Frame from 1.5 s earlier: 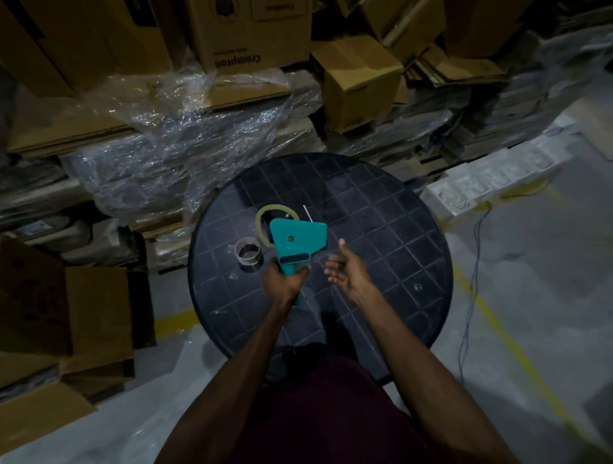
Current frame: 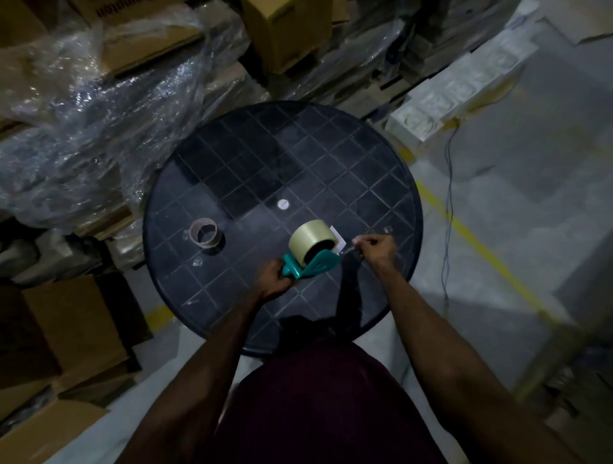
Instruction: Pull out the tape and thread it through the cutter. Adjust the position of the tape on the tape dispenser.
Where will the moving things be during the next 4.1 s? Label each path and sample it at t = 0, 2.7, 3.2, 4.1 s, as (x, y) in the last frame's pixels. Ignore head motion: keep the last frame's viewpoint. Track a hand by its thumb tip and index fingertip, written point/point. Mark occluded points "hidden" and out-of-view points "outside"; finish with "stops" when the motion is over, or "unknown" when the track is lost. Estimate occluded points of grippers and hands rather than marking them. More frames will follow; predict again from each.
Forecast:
teal tape dispenser with tape roll: (311, 255) (285, 245) (265, 257) (277, 255)
small piece of clear tape: (350, 248) (360, 260) stops
left hand: (293, 282)/(290, 281) (279, 258)/(274, 269) (275, 271)/(280, 274) (292, 281)/(294, 278)
right hand: (355, 242)/(359, 242) (352, 279)/(364, 260) (333, 275)/(333, 273) (288, 254)/(291, 251)

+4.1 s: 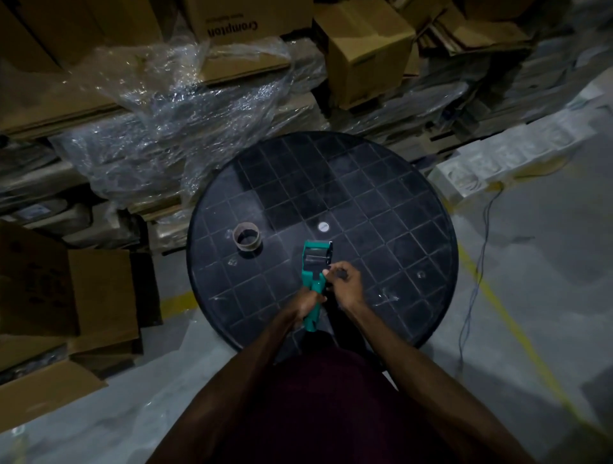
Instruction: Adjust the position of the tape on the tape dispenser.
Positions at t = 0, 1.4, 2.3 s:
teal tape dispenser with tape roll: (314, 273) (304, 254) (306, 248)
left hand: (322, 302)/(325, 299) (309, 276)/(312, 272) (315, 268)/(312, 271)
right hand: (325, 275)/(329, 272) (313, 268)/(311, 261) (318, 265)/(314, 254)

